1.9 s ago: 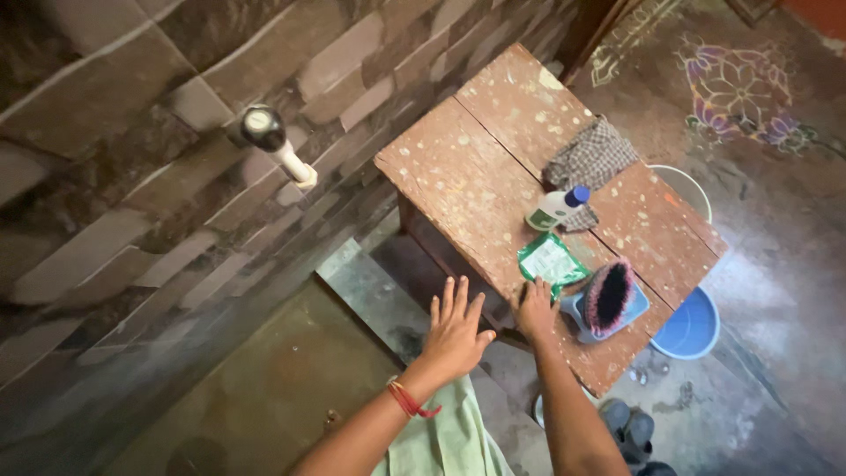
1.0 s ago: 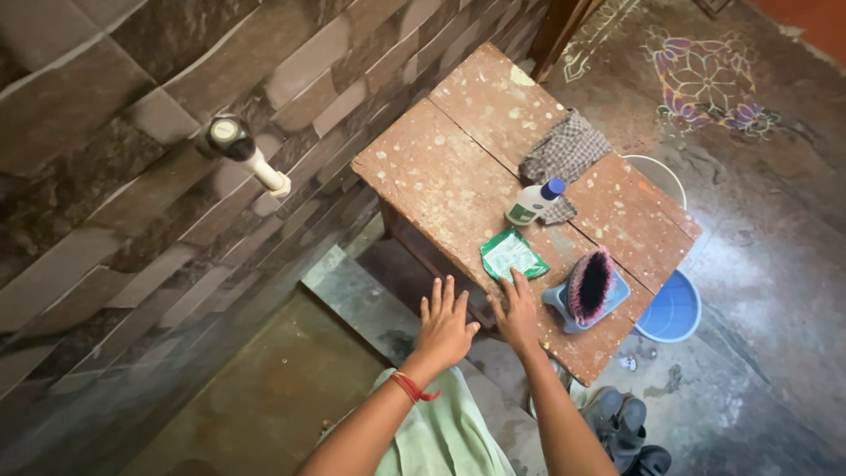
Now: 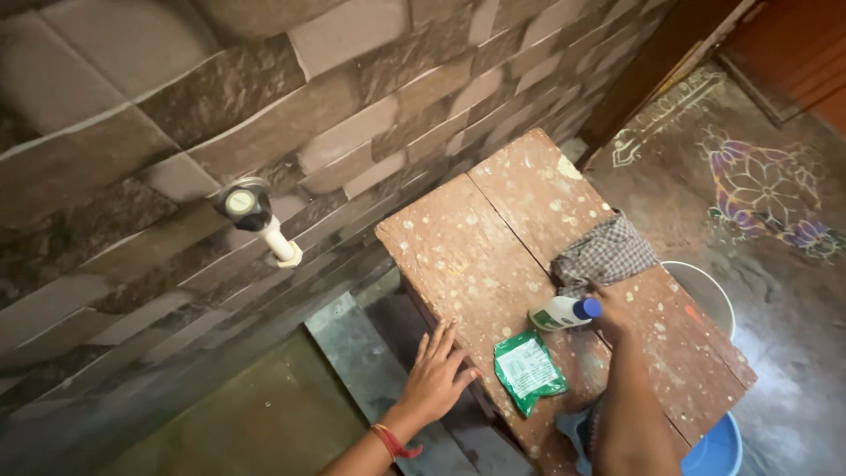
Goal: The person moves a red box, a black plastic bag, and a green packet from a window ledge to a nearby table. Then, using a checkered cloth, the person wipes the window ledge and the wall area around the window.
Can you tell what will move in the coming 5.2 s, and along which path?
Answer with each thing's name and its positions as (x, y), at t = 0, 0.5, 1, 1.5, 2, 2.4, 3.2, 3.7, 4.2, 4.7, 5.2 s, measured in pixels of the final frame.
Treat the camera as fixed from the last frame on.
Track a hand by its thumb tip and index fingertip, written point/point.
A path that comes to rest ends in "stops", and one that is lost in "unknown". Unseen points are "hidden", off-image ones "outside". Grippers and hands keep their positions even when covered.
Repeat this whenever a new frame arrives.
checkered cloth: (604, 255) (590, 187) outside hidden hidden hidden hidden (262, 440) (371, 335) (324, 351) hidden
plastic jar with yellow lid: hidden hidden hidden hidden hidden hidden hidden (419, 305) (462, 241) (429, 262) (429, 262)
left hand: (476, 372)/(468, 350) (459, 349)/(434, 300) (50, 347)/(42, 324) unknown
right hand: (587, 289)/(582, 272) (587, 229)/(567, 213) (25, 452)/(27, 339) unknown

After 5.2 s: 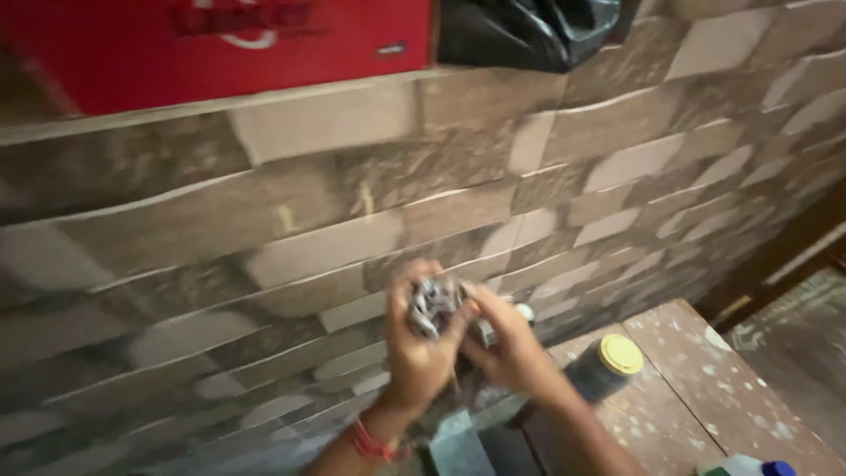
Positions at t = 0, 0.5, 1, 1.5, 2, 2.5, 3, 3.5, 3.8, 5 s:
checkered cloth: (440, 311) (205, 261) (197, 259) (253, 380) (390, 441) (483, 468) (518, 469) (534, 440) (579, 462) (574, 424)
red Lancer shoe box: (238, 46) (238, 46) (241, 22) (334, 128) (502, 318) (548, 358) (587, 388) (633, 416) (694, 397) (676, 374)
left hand: (470, 306)/(428, 271) (124, 98)/(84, 78) (73, 131)/(59, 114) (152, 342)/(152, 313) (361, 405)/(355, 362) (481, 402)/(442, 381) (536, 410)/(481, 361) (576, 414)/(540, 359) (576, 393)/(575, 389) (566, 382)/(560, 375)
right hand: (459, 340)/(461, 286) (398, 38)/outside (416, 52)/outside (658, 230)/(571, 157) (641, 402)/(639, 364) (647, 457)/(671, 434) outside/(688, 458) outside/(685, 475) outside/(724, 460) (677, 418)/(672, 411)

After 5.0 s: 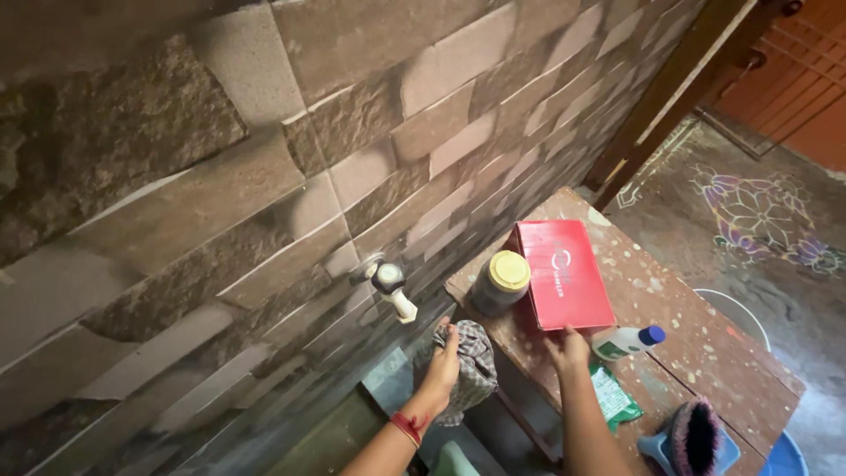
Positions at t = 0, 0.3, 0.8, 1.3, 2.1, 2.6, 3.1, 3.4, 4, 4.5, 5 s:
checkered cloth: (468, 368) (481, 371) (484, 370) (425, 371) (203, 322) (141, 299) (111, 314) (110, 313) (158, 290) (333, 352) (414, 347)
red Lancer shoe box: (560, 275) (568, 291) stops
black plastic bag: outside outside outside outside outside outside outside outside outside (209, 140) (497, 386)
left hand: (450, 329)/(448, 319) (462, 330)/(462, 317) (461, 347)/(459, 330) (406, 340)/(405, 309) outside outside outside outside (2, 66)/outside (339, 278)/(336, 278) (484, 438)/(477, 437)
right hand: (568, 316)/(563, 309) (532, 340)/(520, 329) (516, 362)/(510, 340) (452, 377)/(430, 331) (178, 237)/(158, 165) outside outside outside outside outside (537, 352)/(532, 337)

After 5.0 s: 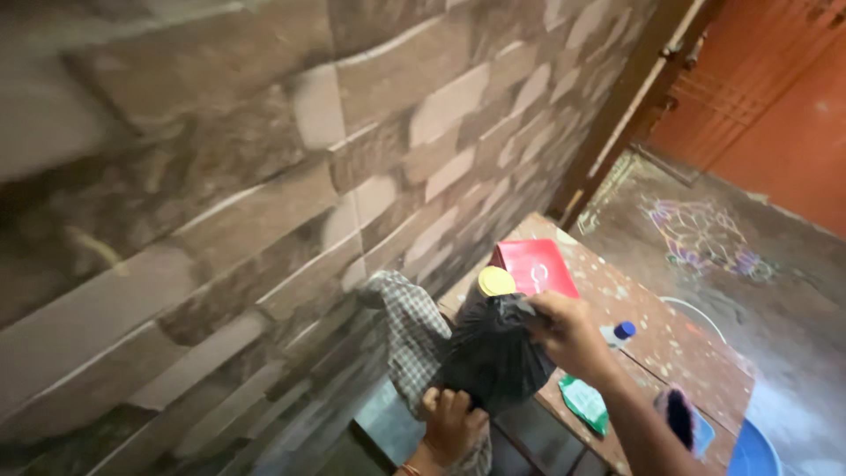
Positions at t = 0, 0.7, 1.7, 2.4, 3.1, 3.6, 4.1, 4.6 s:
checkered cloth: (416, 344) (436, 336) (441, 325) (473, 291) (348, 191) (259, 160) (241, 130) (242, 138)
black plastic bag: (496, 352) (575, 295) (549, 273) stops
left hand: (485, 418)/(480, 416) (531, 362)/(526, 351) (510, 318)/(501, 296) (465, 282)/(444, 255) (293, 195)/(241, 153) outside outside outside
right hand: (526, 322)/(520, 310) (604, 271)/(603, 264) (526, 293)/(543, 276) (481, 276)/(489, 238) (379, 128)/(397, 45) outside outside outside

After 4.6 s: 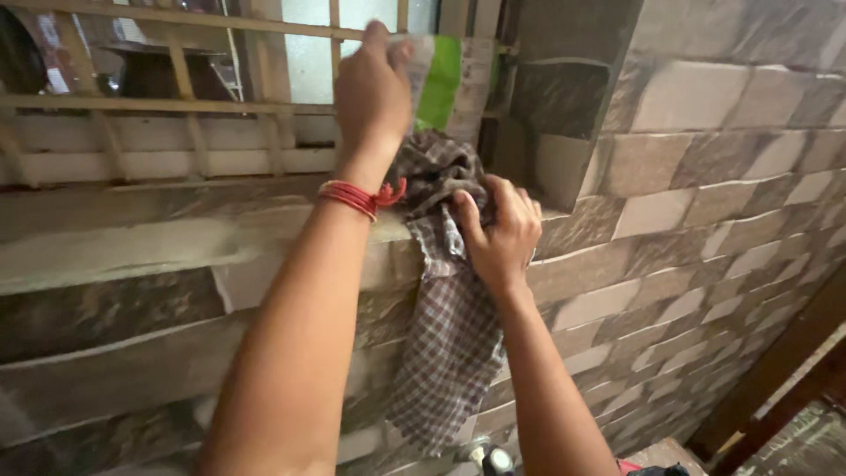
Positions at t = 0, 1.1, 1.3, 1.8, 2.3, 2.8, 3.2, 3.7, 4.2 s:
checkered cloth: (443, 278) (358, 303) (366, 368) outside outside outside outside outside outside
light green and white pouch: (439, 82) (15, 181) outside outside outside outside outside outside outside
left hand: (403, 44)/(388, 47) outside (71, 132)/(75, 128) (581, 402)/(568, 384) outside outside outside outside outside
right hand: (460, 192)/(483, 179) (381, 216)/(408, 178) (410, 280)/(438, 237) outside outside outside outside outside outside

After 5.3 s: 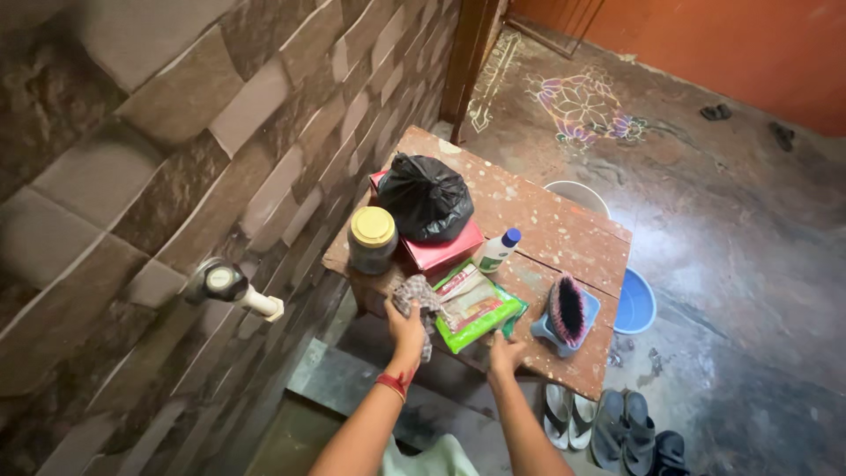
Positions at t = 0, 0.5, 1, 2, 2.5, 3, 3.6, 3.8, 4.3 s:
checkered cloth: (418, 301) (419, 319) (401, 327) (388, 302) (273, 322) outside hidden hidden hidden
light green and white pouch: (473, 308) (469, 300) (441, 295) (455, 273) (455, 273) (455, 273) hidden hidden hidden
left hand: (418, 300)/(396, 292) (415, 314)/(403, 304) (403, 317)/(391, 307) (384, 302)/(360, 301) (234, 307)/(263, 281) unknown
right hand: (502, 322)/(508, 326) (470, 306)/(472, 301) (458, 277)/(451, 273) (410, 296)/(414, 277) (289, 385)/(249, 316) outside unknown

